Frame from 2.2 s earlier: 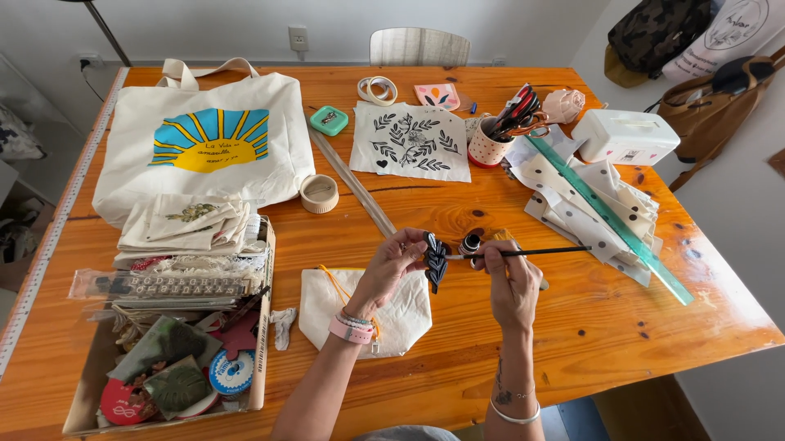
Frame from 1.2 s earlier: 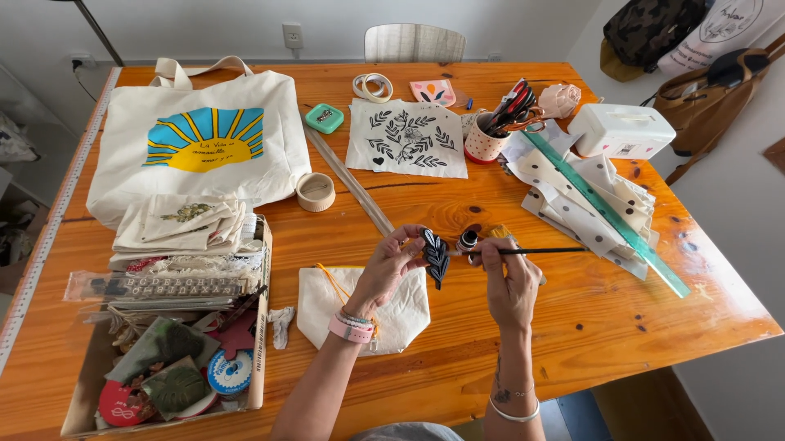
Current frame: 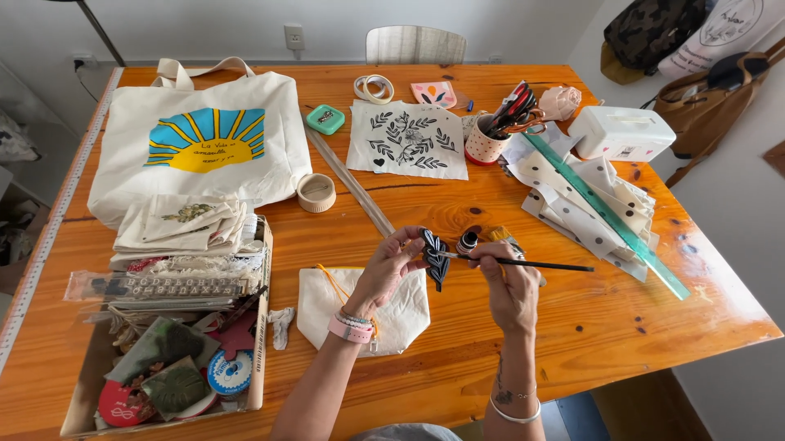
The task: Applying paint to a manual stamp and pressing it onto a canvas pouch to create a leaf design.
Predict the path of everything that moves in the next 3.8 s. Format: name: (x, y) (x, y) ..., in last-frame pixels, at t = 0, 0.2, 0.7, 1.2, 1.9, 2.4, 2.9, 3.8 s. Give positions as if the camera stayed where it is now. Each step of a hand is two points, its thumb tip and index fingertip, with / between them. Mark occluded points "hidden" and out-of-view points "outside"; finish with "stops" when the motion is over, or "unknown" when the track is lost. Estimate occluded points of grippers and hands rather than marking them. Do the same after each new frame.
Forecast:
thin black paintbrush: (513, 262) (520, 259) (535, 252) (523, 257) (528, 260) (535, 263) (539, 261) (527, 262)
right hand: (486, 253)/(469, 256) (498, 253)/(481, 258) (518, 244)/(496, 255) (502, 242)/(481, 259) (513, 247)/(492, 257) (519, 248)/(498, 259) (519, 245)/(498, 247) (500, 255)/(481, 264)

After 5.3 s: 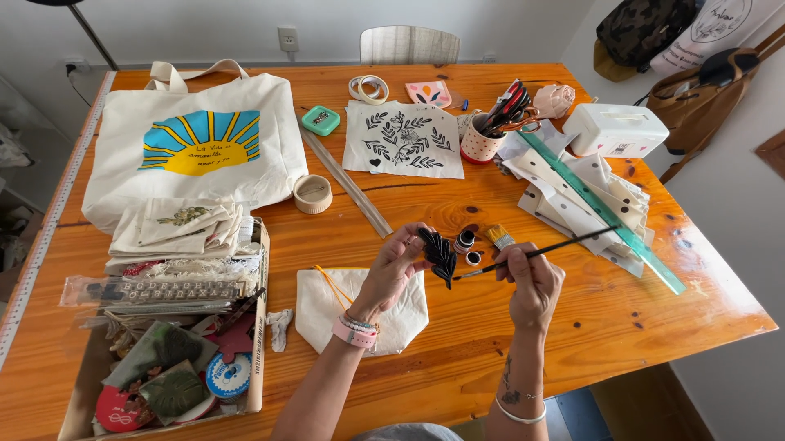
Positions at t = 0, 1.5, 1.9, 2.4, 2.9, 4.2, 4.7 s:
black leaf-shaped stamp: (439, 256) (440, 258) (440, 257) (433, 246) (432, 243) stops
thin black paintbrush: (535, 252) (541, 251) (537, 261) (529, 271) (539, 275) (522, 266) (538, 269)
right hand: (516, 249)/(495, 264) (522, 242)/(500, 249) (512, 250)/(490, 253) (507, 258)/(496, 267) (522, 258)/(508, 267) (496, 249)/(485, 263) (516, 252)/(503, 266)

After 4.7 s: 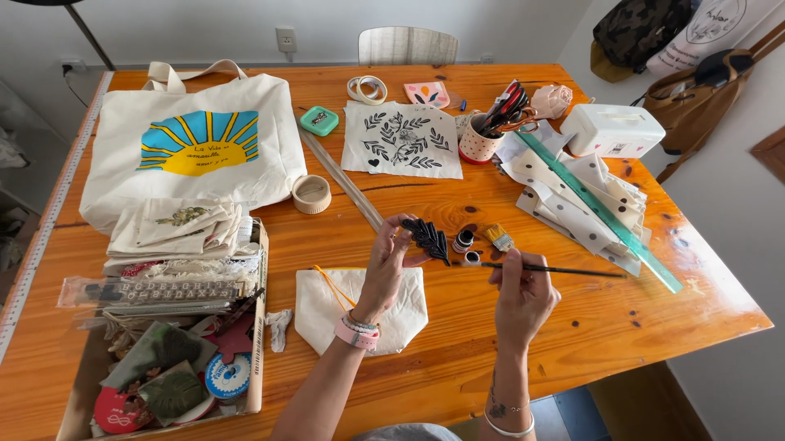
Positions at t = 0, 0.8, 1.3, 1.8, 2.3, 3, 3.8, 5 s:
black leaf-shaped stamp: (428, 239) (434, 246) (432, 244) (439, 250) (438, 249) (440, 251) (445, 256) (439, 251)
thin black paintbrush: (536, 268) (531, 253) (530, 256) (530, 254) (533, 251) (532, 251) (523, 247) (531, 254)
left hand: (408, 227)/(416, 222) (415, 232)/(423, 227) (413, 230)/(420, 226) (418, 234)/(427, 230) stops
right hand: (514, 251)/(501, 266) (502, 237)/(483, 249) (507, 248)/(488, 266) (500, 241)/(478, 247) (505, 243)/(482, 254) (506, 237)/(482, 247) (489, 229)/(470, 241) (500, 238)/(479, 247)

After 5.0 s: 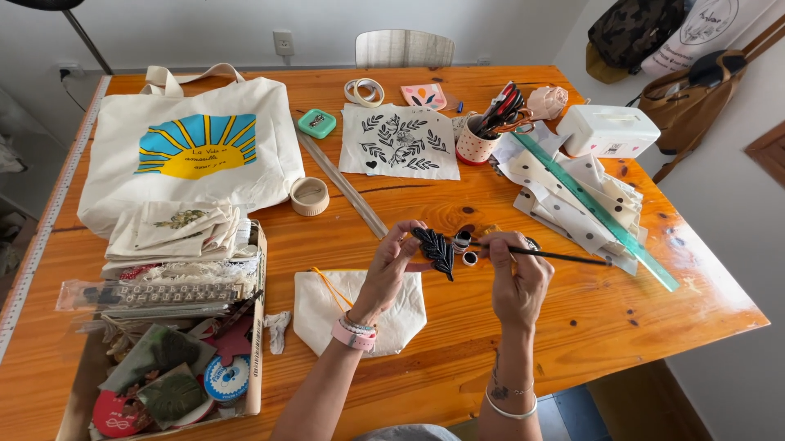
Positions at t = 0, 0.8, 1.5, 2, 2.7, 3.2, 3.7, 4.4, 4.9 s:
thin black paintbrush: (527, 252) (523, 252) (515, 250) (511, 244) (514, 238) (522, 242) (522, 243) (518, 251) (508, 265)
right hand: (497, 237)/(476, 246) (503, 247)/(481, 264) (486, 241)/(462, 248) (488, 238)/(464, 245) (480, 234)/(465, 243) (493, 234)/(473, 244) (497, 236)/(476, 245) (487, 243)/(466, 249) (486, 268)/(473, 278)

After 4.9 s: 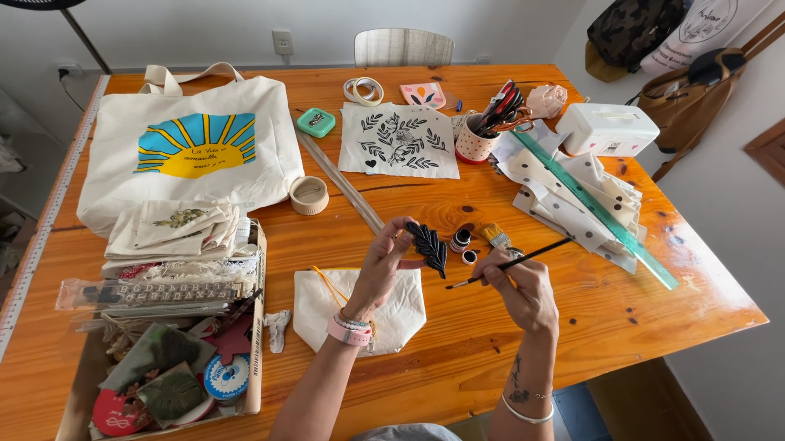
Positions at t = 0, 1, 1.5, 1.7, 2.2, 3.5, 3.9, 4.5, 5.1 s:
black leaf-shaped stamp: (429, 247) (429, 248) (430, 248) (433, 252) (440, 262) (407, 257) (385, 261) (420, 262) (451, 293)
thin black paintbrush: (508, 263) (513, 254) (513, 255) (523, 256) (512, 248) (478, 313) stops
left hand: (411, 232)/(420, 225) (411, 233)/(420, 227) (413, 234)/(422, 229) (416, 236)/(425, 230) (426, 242)/(434, 238) (387, 241)/(395, 230) (364, 249)/(372, 240) (399, 258)/(402, 246) (298, 242)/(281, 219)
right hand: (487, 266)/(474, 276) (490, 255)/(470, 270) (484, 255)/(465, 264) (491, 248)/(469, 251) (483, 243)/(465, 252) (502, 290)/(490, 272) (394, 351)/(392, 305) (443, 289)/(447, 280) (466, 310)/(469, 313)

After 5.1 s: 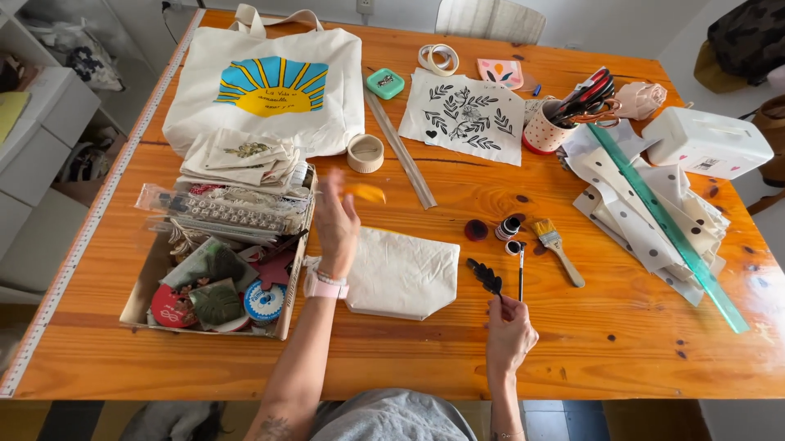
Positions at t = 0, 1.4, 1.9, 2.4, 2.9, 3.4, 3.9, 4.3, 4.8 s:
small canvas pouch with orange zipper strap: (395, 272) (395, 272) (400, 235) (397, 237) (402, 242) (399, 242) (402, 243) (404, 242) (408, 240)
left hand: (347, 194)/(336, 168) (421, 234)/(439, 208) (410, 275)/(420, 221) (396, 220)/(378, 239) (409, 252)/(411, 244) (410, 266)/(396, 264) (393, 257)/(395, 246) (394, 260)/(400, 221) (406, 227)/(403, 219)
right hand: (498, 297)/(500, 301) (452, 258)/(436, 236) (427, 265)/(422, 265) (400, 244)/(397, 245) (414, 291)/(411, 289) (427, 260)/(427, 259) (409, 253)/(405, 238) (441, 246)/(435, 211) (469, 298)/(505, 270)

